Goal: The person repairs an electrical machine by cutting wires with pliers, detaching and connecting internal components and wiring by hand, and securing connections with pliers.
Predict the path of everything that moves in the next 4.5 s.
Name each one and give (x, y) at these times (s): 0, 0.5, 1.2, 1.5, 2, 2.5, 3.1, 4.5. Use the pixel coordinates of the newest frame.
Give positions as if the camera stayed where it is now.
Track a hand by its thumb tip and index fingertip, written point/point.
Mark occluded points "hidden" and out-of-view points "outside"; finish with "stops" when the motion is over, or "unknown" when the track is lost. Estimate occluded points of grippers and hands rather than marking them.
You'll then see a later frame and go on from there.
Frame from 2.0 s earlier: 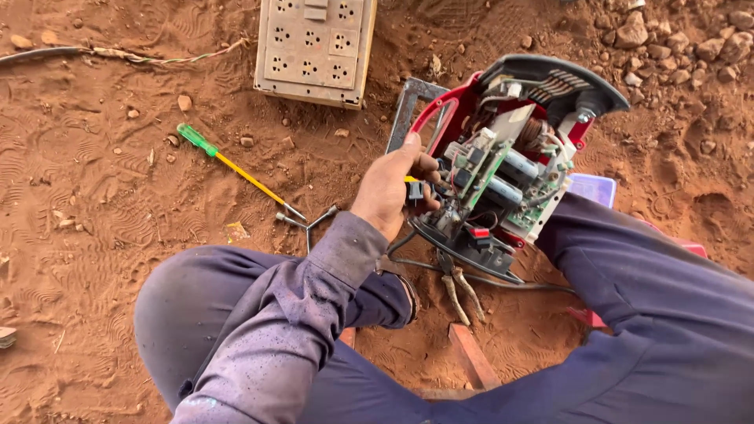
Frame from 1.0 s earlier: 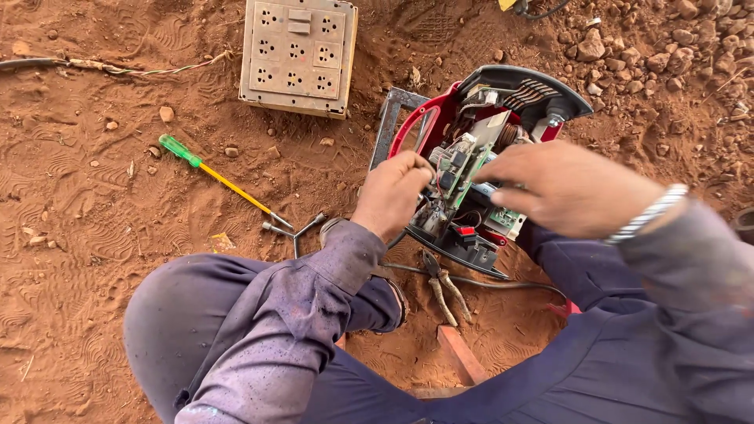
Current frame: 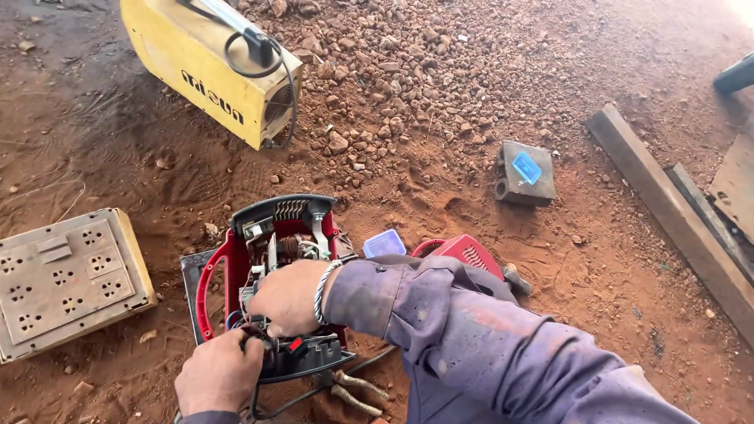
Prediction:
left hand: (253, 340)/(247, 344) (250, 339)/(243, 348) (251, 340)/(249, 352) (257, 340)/(254, 353) (248, 334)/(249, 349) (260, 333)/(265, 340) (272, 328)/(281, 330) (269, 352)/(273, 332)
right hand: (275, 337)/(266, 318) (274, 339)/(264, 317) (275, 340)/(263, 316) (275, 339)/(264, 316) (269, 341)/(246, 325) (274, 334)/(267, 324) (265, 344)/(266, 332) (263, 324)/(266, 317)

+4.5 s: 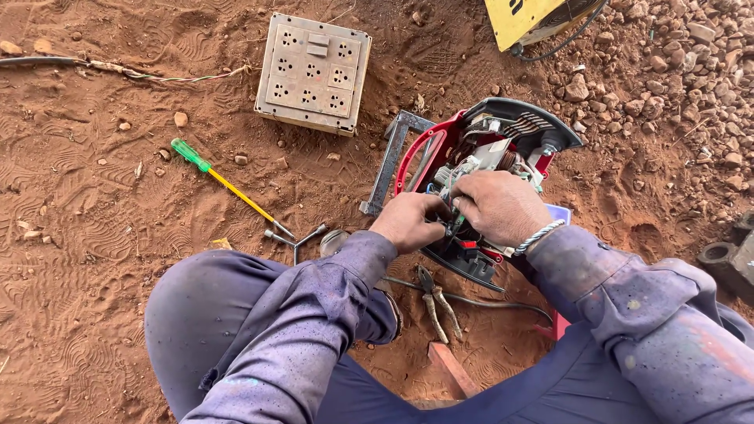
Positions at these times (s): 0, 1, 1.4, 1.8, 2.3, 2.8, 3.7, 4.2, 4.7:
small black and yellow switch: hidden hidden hidden (419, 204) (424, 198) (426, 195) (430, 197) stops
left hand: (439, 229)/(448, 216) (415, 183)/(424, 194) (426, 190)/(428, 192) (421, 188)/(423, 192) (417, 188)/(426, 188) (424, 185)/(424, 191) (427, 198)/(421, 195) stops
right hand: (457, 204)/(459, 200) (451, 215)/(443, 208) (448, 212)/(446, 205) stops

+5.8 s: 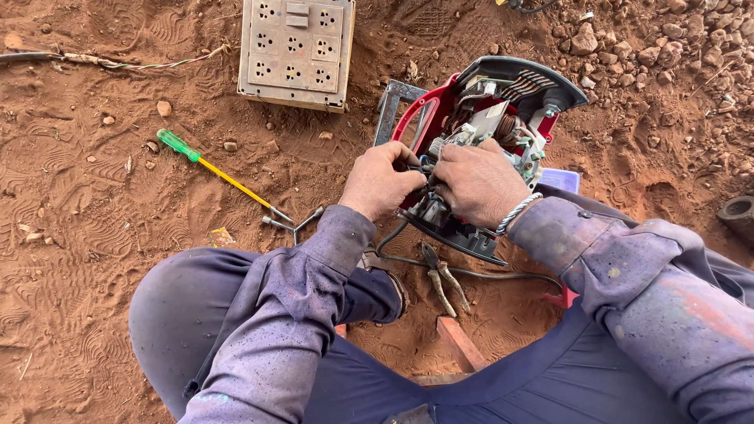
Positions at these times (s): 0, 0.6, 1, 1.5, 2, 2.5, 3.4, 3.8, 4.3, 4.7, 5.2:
small black and yellow switch: (425, 178) (424, 177) (424, 177) (423, 176) (420, 178) (419, 179) (428, 171) (444, 162) (428, 180) (429, 170) (430, 174)
left hand: (422, 180)/(414, 170) (422, 182)/(417, 171) (426, 185)/(416, 171) (424, 183)/(418, 169) (419, 192)/(425, 166) (421, 192)/(427, 167) (434, 193)/(438, 169) (449, 182)/(438, 160) (432, 193)/(423, 167) (436, 182)/(426, 158) (432, 186)/(427, 165)
right hand: (439, 193)/(445, 185) (441, 192)/(445, 185) (441, 192)/(445, 185) (438, 192)/(442, 185) (438, 193)/(444, 184) (439, 192)/(444, 184) (453, 189)/(452, 181) (464, 179)/(460, 170) (451, 193)/(449, 186) (451, 181)/(448, 178) (448, 191)/(447, 184)

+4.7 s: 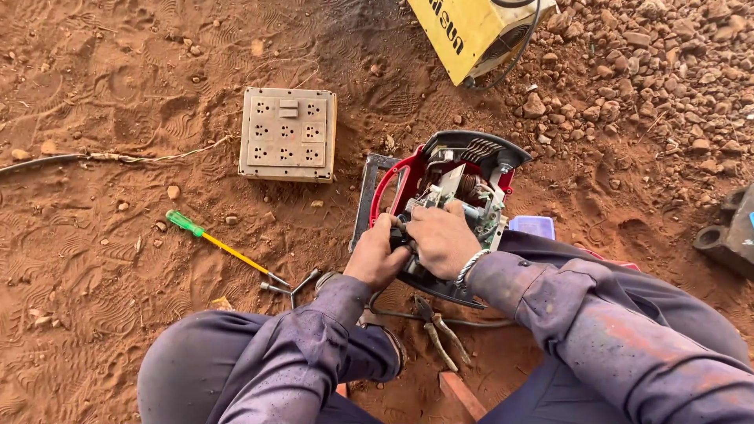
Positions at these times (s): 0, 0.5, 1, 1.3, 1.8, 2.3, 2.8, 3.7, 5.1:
pliers with worn pale handles: (437, 329) (437, 329) (437, 329) (437, 329) (437, 329) (437, 329) (437, 329) (437, 329) (415, 332)
small black and yellow switch: (399, 237) (402, 240) (402, 243) (397, 244) (389, 238) (386, 245) (390, 245) (424, 256) hidden
left hand: (407, 247)/(396, 227) (405, 250)/(398, 233) (406, 253)/(398, 234) (402, 253)/(394, 234) (384, 247)/(390, 239) (393, 259)/(387, 237) (390, 258)/(388, 235) (383, 242)/(393, 237) (395, 265)/(401, 263)
right hand: (420, 244)/(417, 243) (419, 254)/(417, 247) (419, 251)/(416, 248) (414, 257)/(416, 253) (404, 257)/(405, 252) (400, 259)/(409, 254) (403, 254)/(408, 251) (417, 268)/(424, 263) (418, 353)/(425, 348)

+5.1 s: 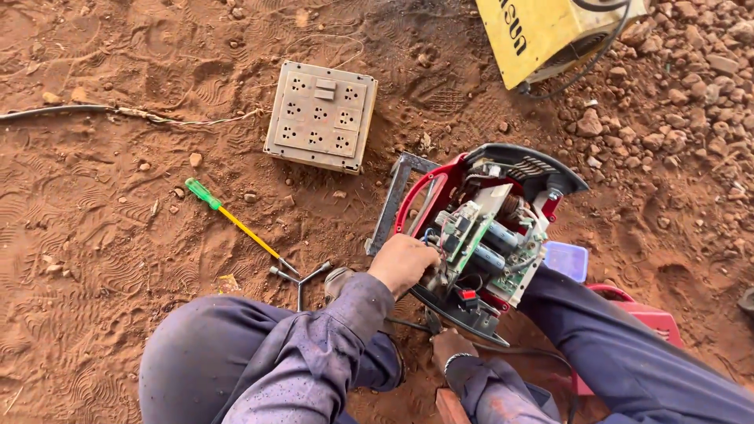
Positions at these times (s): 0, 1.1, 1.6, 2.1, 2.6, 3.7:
pliers with worn pale handles: (436, 330) (435, 333) (429, 383) (544, 384) (557, 329) (447, 348)
left hand: (433, 264)/(439, 262) (437, 261)/(444, 273) (450, 252)/(448, 260) (451, 247)/(455, 253) (453, 251)/(454, 258) (452, 254)/(448, 258)
right hand: (435, 351)/(443, 347) (437, 351)/(439, 347) (425, 388)/(421, 359) outside/(520, 406) (525, 400)/(539, 351) (462, 375)/(420, 346)

